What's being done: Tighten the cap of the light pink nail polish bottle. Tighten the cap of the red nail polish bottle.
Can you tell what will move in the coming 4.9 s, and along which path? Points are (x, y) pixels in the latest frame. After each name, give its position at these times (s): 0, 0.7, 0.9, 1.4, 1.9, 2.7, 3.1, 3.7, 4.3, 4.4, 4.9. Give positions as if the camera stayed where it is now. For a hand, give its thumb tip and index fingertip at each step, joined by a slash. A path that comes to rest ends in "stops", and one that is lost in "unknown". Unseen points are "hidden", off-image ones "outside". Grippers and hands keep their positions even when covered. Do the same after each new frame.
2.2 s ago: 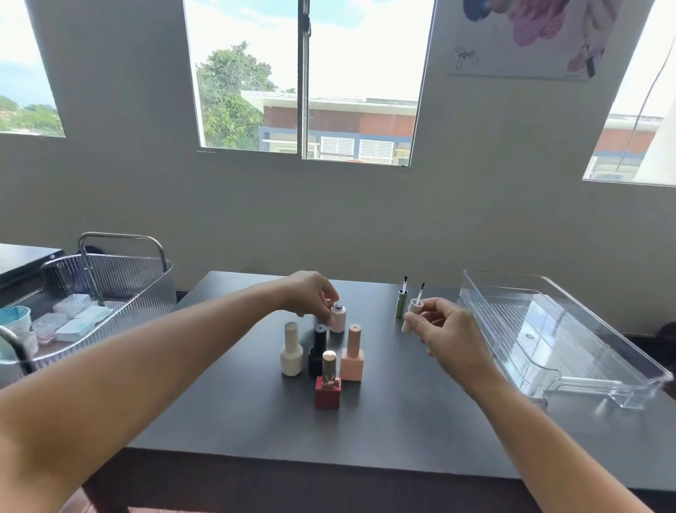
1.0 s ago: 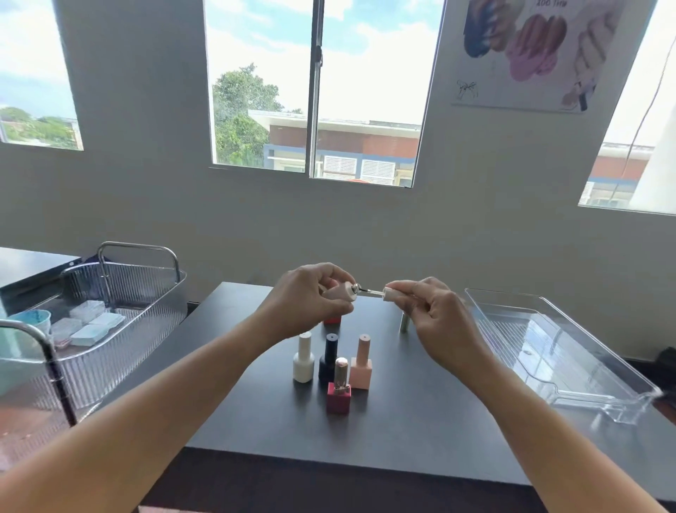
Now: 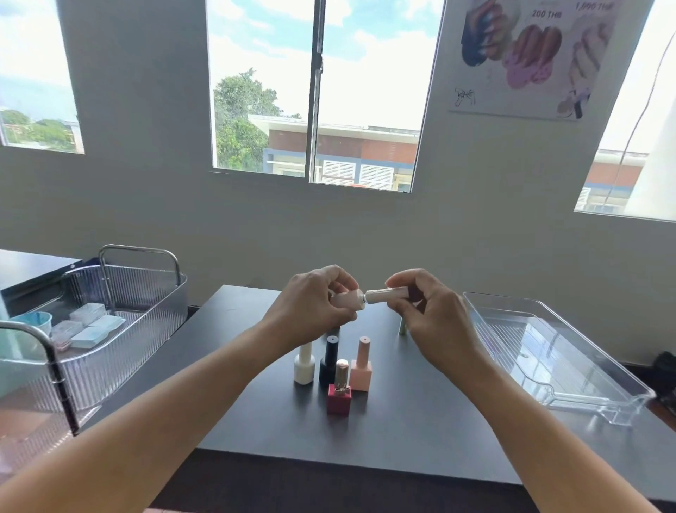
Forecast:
light pink nail polish bottle: (348, 300) (348, 307) (349, 308) (348, 307) (357, 309) (361, 309) (352, 302) (310, 322) (315, 343) stops
light pink brush cap: (387, 295) (385, 304) (384, 306) (383, 306) (392, 311) (382, 313) (371, 305) (313, 300) (315, 318) stops
left hand: (355, 315)/(356, 294) (355, 319)/(358, 300) (355, 321)/(361, 302) (354, 320)/(359, 301) (361, 322)/(368, 302) (361, 311)/(370, 295) (347, 300)/(355, 292) (314, 329)/(312, 323) (309, 354)/(317, 343) (296, 349)/(314, 338) (336, 332)/(328, 307)
right hand: (392, 301)/(387, 288) (381, 306)/(389, 285) (390, 301)/(393, 310) (385, 313)/(391, 302) (385, 324)/(388, 296) (389, 311)/(386, 305) (379, 303)/(371, 311) (416, 307)/(413, 310) (399, 320)/(404, 326) stops

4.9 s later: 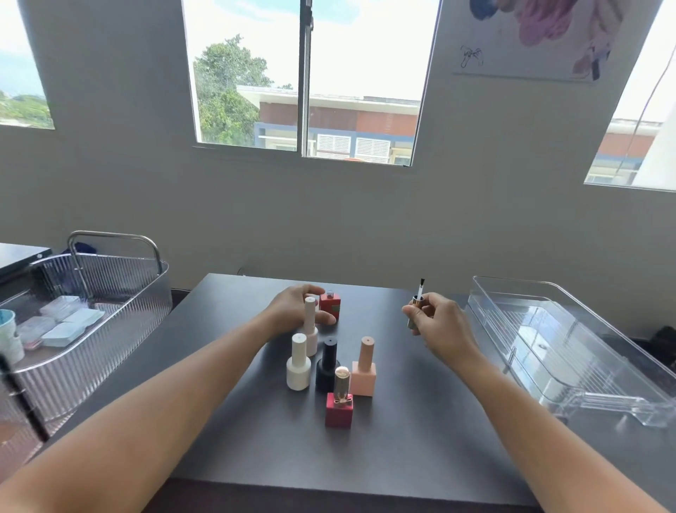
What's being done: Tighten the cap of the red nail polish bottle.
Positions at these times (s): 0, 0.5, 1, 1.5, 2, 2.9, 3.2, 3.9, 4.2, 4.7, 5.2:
red square nail polish bottle: (330, 307) (314, 290) (313, 273) (335, 319) (330, 315) (332, 313) (336, 317) (336, 316) (339, 316) (341, 312) (347, 313)
gold brush cap: (414, 312) (415, 314) (395, 272) (387, 290) (390, 297) (377, 297) (373, 301) (378, 304) (376, 308) (375, 308) (379, 313)
left hand: (334, 326)/(325, 297) (313, 297)/(309, 288) (315, 271)/(314, 259) (344, 327)/(339, 303) (339, 320)/(336, 299) (347, 319)/(348, 294) (347, 326)/(342, 305) (354, 324)/(345, 302) (359, 324)/(351, 301) (360, 321)/(352, 299) (359, 319)/(362, 301)
right hand: (406, 307)/(411, 316) (405, 310)/(408, 313) (388, 280)/(400, 272) (390, 287)/(383, 289) (395, 292)/(388, 293) (390, 295)/(377, 274) (387, 298)/(384, 289) (371, 305)/(383, 281) (385, 279)/(400, 327) (386, 294)/(401, 318) (384, 314)/(384, 303)

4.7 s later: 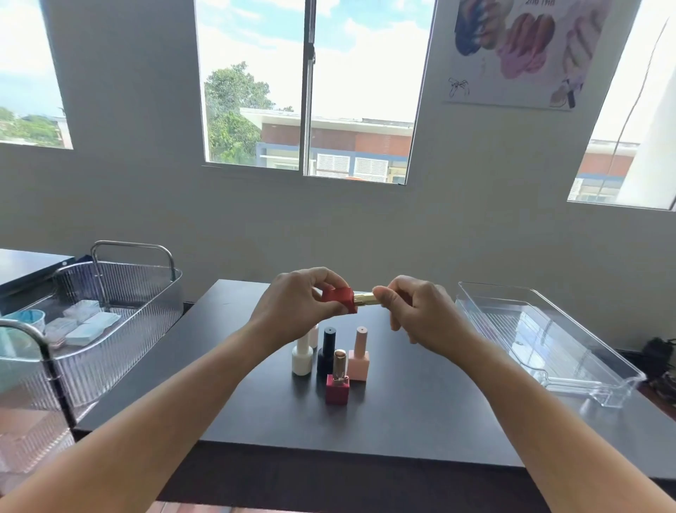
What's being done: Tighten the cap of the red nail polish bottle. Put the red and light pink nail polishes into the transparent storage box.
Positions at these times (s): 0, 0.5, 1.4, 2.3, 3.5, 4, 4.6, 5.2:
light pink nail polish bottle: (314, 337) (314, 337) (314, 337) (314, 337) (451, 283) (524, 294) (495, 300) (490, 302)
light pink brush cap: (311, 309) (311, 309) (311, 309) (311, 309) (460, 264) (532, 278) (499, 286) (494, 286)
red square nail polish bottle: (339, 300) (344, 302) (342, 305) (283, 292) (412, 267) (491, 278) (476, 294) (473, 299)
gold brush cap: (368, 299) (371, 305) (363, 308) (297, 267) (409, 237) (486, 251) (480, 274) (477, 278)
left hand: (355, 310)/(349, 292) (354, 308)/(357, 294) (347, 312)/(343, 300) (288, 294)/(282, 284) (409, 269)/(402, 257) (493, 275)/(488, 265) (482, 290)/(469, 284) (482, 287)/(476, 278)
right hand: (377, 287)/(389, 308) (375, 305)/(375, 297) (369, 307)/(368, 321) (332, 284)/(329, 284) (467, 257)/(462, 259) (540, 275)/(532, 276) (501, 278)/(498, 282) (491, 278)/(493, 277)

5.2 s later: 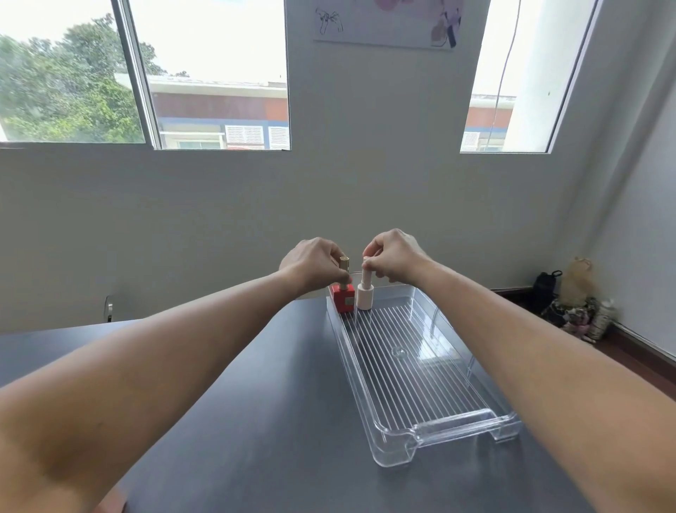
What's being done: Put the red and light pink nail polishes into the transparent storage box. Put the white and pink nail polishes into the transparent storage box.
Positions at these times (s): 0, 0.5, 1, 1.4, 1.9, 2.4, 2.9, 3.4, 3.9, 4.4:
white nail polish bottle: outside outside outside outside outside outside outside (331, 290) (388, 279) (385, 290)
peach pink square nail polish bottle: (113, 501) (113, 501) (113, 501) (113, 501) (113, 501) (96, 492) (189, 386) (409, 276) (419, 281) (407, 288)
left hand: (351, 280)/(345, 268) (350, 278)/(344, 257) (290, 272)/(289, 274) (60, 374)/(63, 372) outside outside outside (341, 264)/(334, 259) (401, 259)/(390, 253) (397, 268)/(385, 264)
right hand: (363, 264)/(363, 264) (364, 261)/(367, 251) (352, 253)/(347, 257) (200, 345)/(192, 359) (35, 461)/(74, 423) (61, 460)/(66, 466) (182, 345)/(177, 349) (418, 246)/(412, 253) (422, 261)/(418, 267) (407, 270)/(407, 272)

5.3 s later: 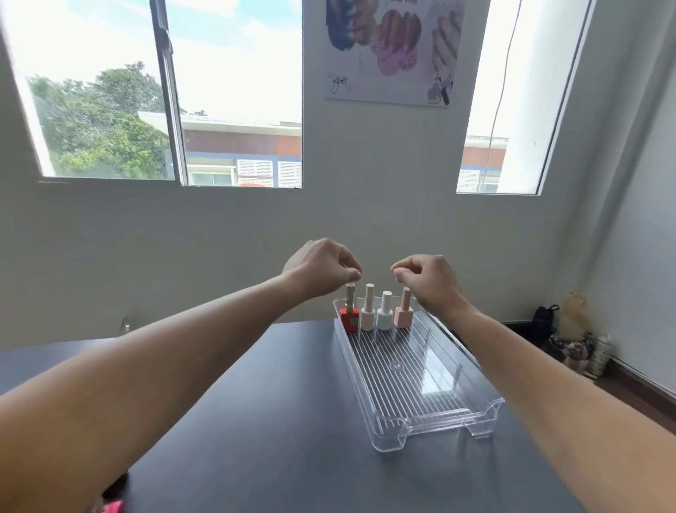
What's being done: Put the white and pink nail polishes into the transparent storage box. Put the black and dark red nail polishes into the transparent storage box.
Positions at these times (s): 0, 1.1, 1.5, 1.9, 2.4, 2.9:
black nail polish bottle: (116, 487) (116, 487) (104, 463) (119, 436) (310, 349) (384, 320)
dark red square nail polish bottle: (112, 508) (112, 508) outside (174, 463) (374, 340) (422, 319)
left hand: (357, 272)/(359, 272) (68, 456)/(86, 429) (93, 450)/(103, 430) (110, 415)/(112, 407) (307, 330)/(304, 322) (390, 306)/(388, 303)
right hand: (397, 269)/(392, 271) (70, 507)/(103, 471) (60, 508)/(86, 497) (144, 445)/(161, 436) (369, 317)/(374, 315) (419, 299)/(421, 303)

